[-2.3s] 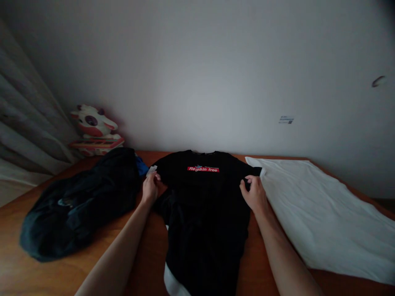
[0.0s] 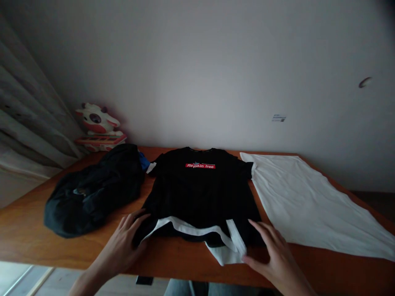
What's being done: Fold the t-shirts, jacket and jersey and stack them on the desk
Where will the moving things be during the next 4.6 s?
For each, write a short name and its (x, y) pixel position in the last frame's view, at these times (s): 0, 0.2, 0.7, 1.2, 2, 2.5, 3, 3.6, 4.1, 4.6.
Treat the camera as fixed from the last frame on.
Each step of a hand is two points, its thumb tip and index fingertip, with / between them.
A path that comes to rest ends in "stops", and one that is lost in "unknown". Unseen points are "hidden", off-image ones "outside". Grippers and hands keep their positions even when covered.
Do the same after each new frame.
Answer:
black t-shirt with red logo and white trim: (201, 196) (201, 196) (200, 198) (199, 200) (200, 200) (200, 197) (200, 207) stops
left hand: (144, 235)/(151, 215) (135, 219)/(143, 210) (138, 223)/(140, 217) (118, 234)/(123, 234) (132, 271)/(147, 252) (141, 249)/(149, 205) (133, 218)/(135, 218) (158, 172)/(159, 169) (155, 168)/(149, 168) (151, 165)/(147, 161)
right hand: (247, 251)/(251, 222) (250, 232)/(251, 229) (264, 213)/(263, 212) (277, 257)/(271, 244) (268, 229)/(259, 231) (257, 236)/(257, 216) (268, 241)/(278, 251) (231, 216)/(232, 206) stops

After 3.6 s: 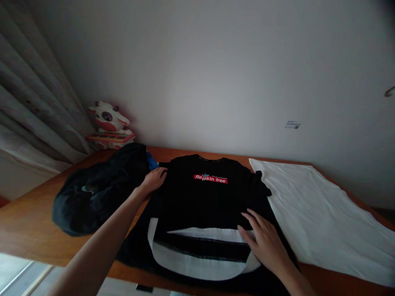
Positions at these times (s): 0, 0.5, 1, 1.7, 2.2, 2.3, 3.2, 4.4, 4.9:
left hand: (165, 173)/(166, 170) (162, 169)/(155, 168) (158, 165)/(154, 161) (178, 191)/(181, 177) (165, 188)/(170, 184) (166, 187)/(171, 184) (168, 194)/(175, 185) (193, 173)/(192, 166) (199, 177)/(196, 171)
right hand: (241, 226)/(242, 214) (241, 226)/(242, 214) (242, 226)/(242, 214) (242, 225)/(242, 214) (196, 175)/(201, 177) (193, 174)/(197, 176) (198, 181)/(195, 178) (197, 182)/(199, 177) (208, 174)/(210, 172)

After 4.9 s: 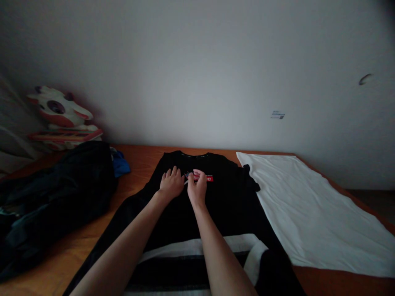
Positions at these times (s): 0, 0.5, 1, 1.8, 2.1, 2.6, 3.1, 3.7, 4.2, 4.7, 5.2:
left hand: (182, 177)/(179, 171) (183, 181)/(179, 172) (184, 180)/(179, 172) (183, 179)/(179, 171) (201, 182)/(201, 174) (230, 162)/(221, 165) (224, 153)/(221, 151) (213, 180)/(208, 177) (201, 179)/(202, 173) (225, 172)/(224, 166) (221, 185)/(223, 180)
right hand: (192, 174)/(194, 171) (189, 175)/(190, 174) (247, 178)/(255, 182) (232, 189)/(228, 185) (231, 189)/(229, 186) (232, 195)/(229, 191) (232, 195)/(229, 190) (229, 193)/(226, 188) (227, 200)/(226, 193) (240, 191)/(236, 185) (226, 201)/(229, 194)

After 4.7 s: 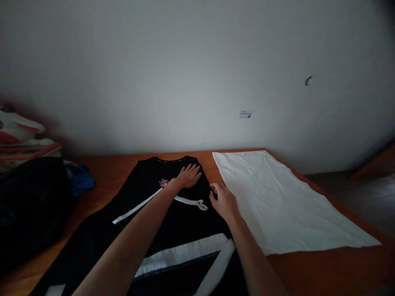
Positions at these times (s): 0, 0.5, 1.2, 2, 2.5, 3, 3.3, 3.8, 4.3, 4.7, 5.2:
left hand: (199, 175)/(200, 168) (195, 188)/(197, 183) (141, 209)/(142, 194) (142, 212)/(145, 196) stops
right hand: (213, 192)/(209, 187) (198, 205)/(201, 197) (204, 196)/(203, 194) (195, 171)/(186, 167) (197, 166)/(195, 162) (200, 161)/(198, 161) (189, 165)/(189, 162) (174, 186)/(179, 176) (189, 208)/(194, 190) (191, 206)/(196, 191) (192, 204)/(194, 192)

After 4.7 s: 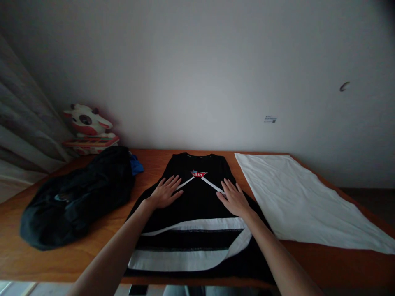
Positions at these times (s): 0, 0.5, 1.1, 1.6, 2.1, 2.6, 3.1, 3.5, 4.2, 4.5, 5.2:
left hand: (181, 193)/(182, 180) (181, 191)/(182, 181) (155, 171)/(157, 170) (155, 173)/(155, 172) (169, 191)/(168, 185) (127, 237)/(132, 224) (126, 230)/(131, 226) (134, 232)/(127, 235) (124, 236)/(121, 241) (116, 237)/(113, 242) (120, 222)/(130, 222)
right hand: (217, 193)/(221, 182) (219, 192)/(219, 183) (228, 186)/(227, 188) (229, 186)/(226, 190) (234, 196)/(232, 195) (255, 234)/(253, 228) (255, 231)/(251, 220) (245, 220)/(250, 226) (246, 227)/(243, 223) (244, 226)/(246, 226) (254, 229)/(244, 225)

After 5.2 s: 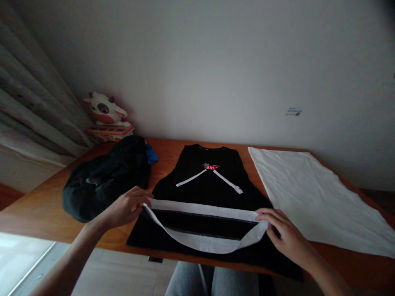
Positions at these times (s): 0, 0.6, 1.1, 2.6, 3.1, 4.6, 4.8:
black t-shirt with red logo and white trim: (208, 198) (209, 199) (208, 198) (209, 200) (209, 199) (203, 210) (203, 210)
left hand: (142, 206)/(151, 207) (150, 201)/(148, 204) (152, 200)/(147, 204) (149, 192)/(148, 185) (150, 195)/(152, 185) unknown
right hand: (265, 224)/(255, 220) (268, 231)/(258, 225) (261, 223)/(264, 222) (280, 205)/(284, 193) (278, 205)/(280, 201) (278, 230)/(279, 232) (265, 198)/(267, 200)

